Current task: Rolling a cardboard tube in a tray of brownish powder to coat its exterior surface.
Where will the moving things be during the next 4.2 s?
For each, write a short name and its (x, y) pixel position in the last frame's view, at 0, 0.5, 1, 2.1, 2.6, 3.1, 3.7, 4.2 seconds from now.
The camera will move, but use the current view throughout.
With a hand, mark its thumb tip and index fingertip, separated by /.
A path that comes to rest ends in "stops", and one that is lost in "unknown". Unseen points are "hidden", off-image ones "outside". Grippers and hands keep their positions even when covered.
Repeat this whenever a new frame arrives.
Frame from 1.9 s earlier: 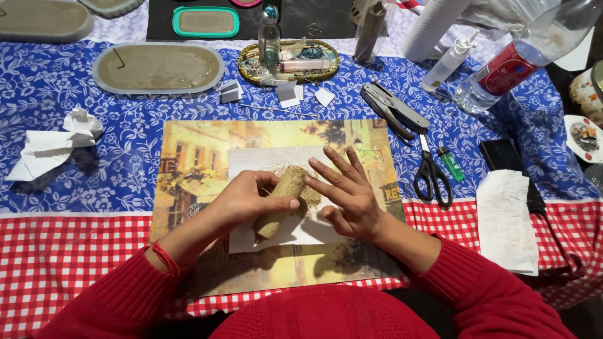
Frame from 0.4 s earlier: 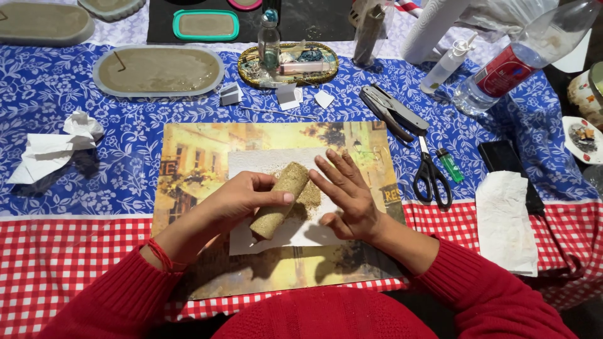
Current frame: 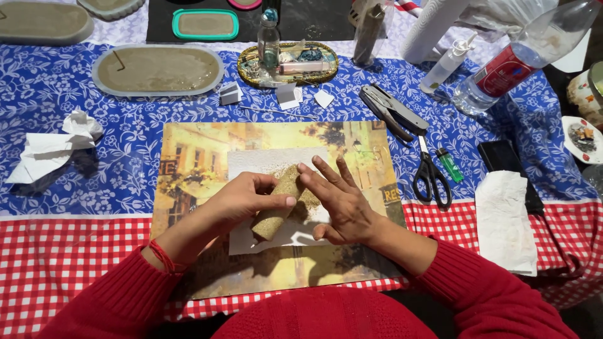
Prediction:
left hand: (291, 201)/(293, 197) (291, 203)/(287, 196) (292, 203)/(288, 198) (286, 188)/(295, 190) (285, 191)/(286, 191) (296, 210)/(276, 213) (294, 209)/(285, 213) (293, 206)/(290, 206)
right hand: (311, 233)/(305, 174) (306, 237)/(301, 174) (325, 224)/(328, 166) (311, 192)/(309, 179) (310, 219)/(296, 210) (308, 182)/(300, 174) (311, 208)/(307, 166) (306, 216)/(302, 171)

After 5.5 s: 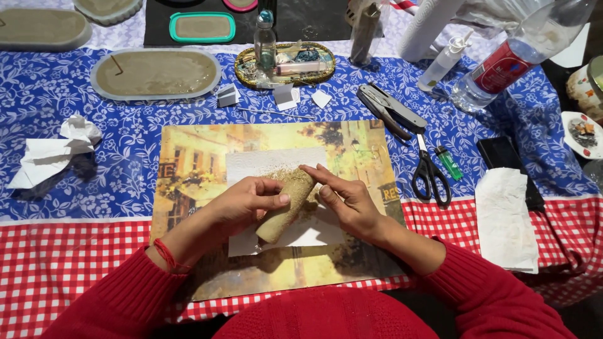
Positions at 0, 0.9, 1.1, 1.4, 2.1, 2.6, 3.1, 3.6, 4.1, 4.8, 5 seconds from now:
powder-coated tan tube (candle): (285, 205) (285, 221) (284, 221) (284, 220) (285, 216) (284, 215) (281, 202) (276, 190) (283, 192) (283, 189) (281, 178)
left hand: (287, 199)/(296, 198) (290, 212)/(301, 213) (289, 212)/(301, 211) (289, 211)/(302, 212) (285, 209)/(301, 208) (286, 209)/(300, 206) (279, 190)/(298, 195) (275, 183)/(289, 188) (278, 179)/(289, 192) (280, 181)/(283, 190) (282, 194)/(271, 173)
right hand: (320, 192)/(305, 169) (316, 195)/(304, 192) (316, 196)/(304, 192) (316, 197)/(304, 195) (324, 190)/(300, 170) (315, 200)/(301, 165) (326, 178)/(312, 157) (310, 217)/(300, 210) (313, 192)/(300, 190) (309, 201)/(289, 182) (319, 193)/(306, 183)

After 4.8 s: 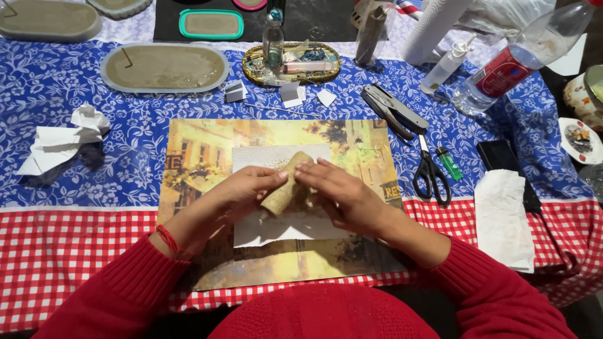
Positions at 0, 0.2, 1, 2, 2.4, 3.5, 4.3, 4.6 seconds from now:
powder-coated tan tube (candle): (287, 184) (286, 172) hidden (279, 170) stops
left hand: (285, 175)/(287, 185) (287, 187)/(276, 167) (301, 172)/(298, 169) (292, 205)/(305, 193) (273, 192)/(303, 185) (224, 192)/(292, 194) stops
right hand: (314, 195)/(296, 175) (324, 187)/(312, 177) (328, 185)/(322, 181) (325, 195)/(308, 181) (294, 230)/(292, 185) (311, 245)/(283, 208) (300, 233)/(286, 199) (311, 222)/(298, 190)

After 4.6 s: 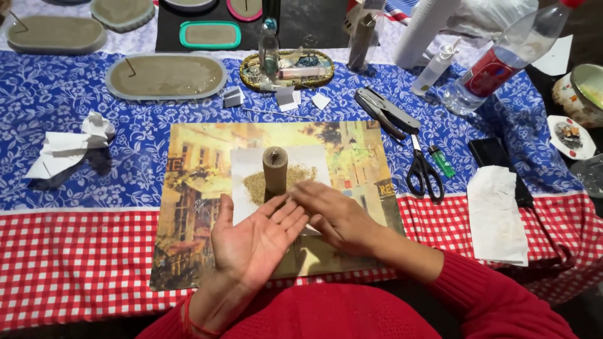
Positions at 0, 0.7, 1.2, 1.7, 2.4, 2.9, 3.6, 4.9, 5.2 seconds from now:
left hand: (223, 193)/(292, 194) (224, 190)/(292, 190) (217, 188)/(289, 185) (225, 195)/(290, 191) (251, 197)/(291, 189) (265, 210)/(270, 198) (275, 210)/(274, 199) (288, 230)/(287, 203) (235, 183)/(299, 180)
right hand: (308, 219)/(295, 189) (298, 242)/(276, 209) (295, 253)/(275, 209) (294, 257)/(273, 212) (308, 209)/(297, 184) (307, 198)/(305, 194) (305, 210)/(300, 193) (311, 202)/(307, 192) (307, 230)/(302, 184)

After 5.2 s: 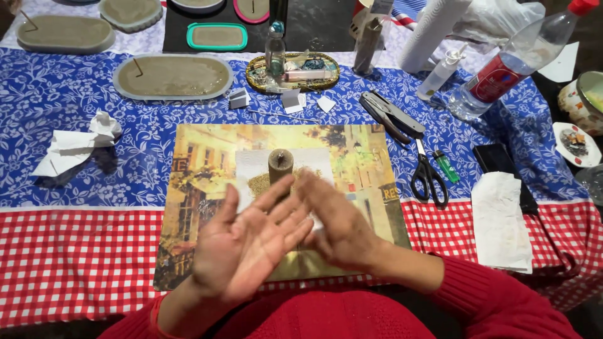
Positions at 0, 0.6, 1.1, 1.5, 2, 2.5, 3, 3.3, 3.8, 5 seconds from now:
powder-coated tan tube (candle): (281, 168) (281, 168) (281, 168) (281, 168) (281, 168) (281, 168) (281, 168) (281, 168) (289, 152) (307, 136)
white paper towel sheet with brown powder: (288, 192) (288, 192) (288, 192) (288, 192) (288, 192) (288, 192) (287, 191) (287, 185) (294, 176) (314, 161)
left hand: (235, 181)/(300, 178) (242, 185)/(314, 185) (219, 187)/(293, 168) (235, 192)/(299, 166) (169, 217)/(245, 155) (221, 186)/(215, 183) (241, 159)/(230, 159) (244, 153)/(233, 156) (252, 140)/(242, 141) (269, 128)/(259, 127)
right hand: (306, 229)/(303, 182) (298, 260)/(276, 212) (325, 213)/(323, 162) (298, 234)/(307, 186) (317, 198)/(318, 161) (338, 167)/(340, 162) (316, 160)/(326, 160) (318, 156)/(327, 155) (325, 147)/(334, 147) (344, 127)/(348, 125)

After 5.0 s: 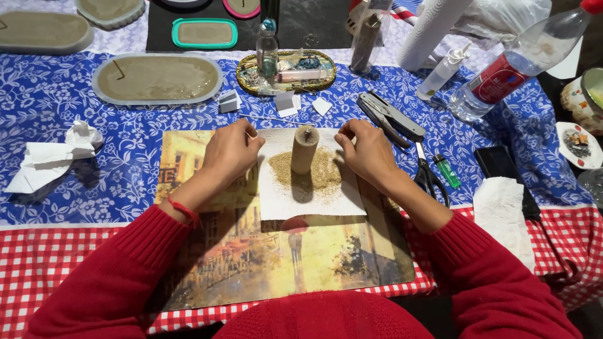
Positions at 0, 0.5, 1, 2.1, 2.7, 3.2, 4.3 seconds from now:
powder-coated tan tube (candle): (303, 150) (303, 150) (303, 150) (316, 151) (315, 146) (315, 153) (301, 148)
left hand: (262, 140)/(251, 138) (288, 172)/(314, 179) (274, 161)/(267, 148) (309, 180)/(288, 144) (323, 181)/(301, 138) (310, 176)/(304, 149) (293, 154)/(313, 154)
right hand: (339, 137)/(343, 135) (310, 214)/(294, 187) (300, 155)/(311, 103) (338, 148)/(327, 121) (333, 137)/(326, 118) (327, 136)/(323, 143) (338, 124)/(308, 142)

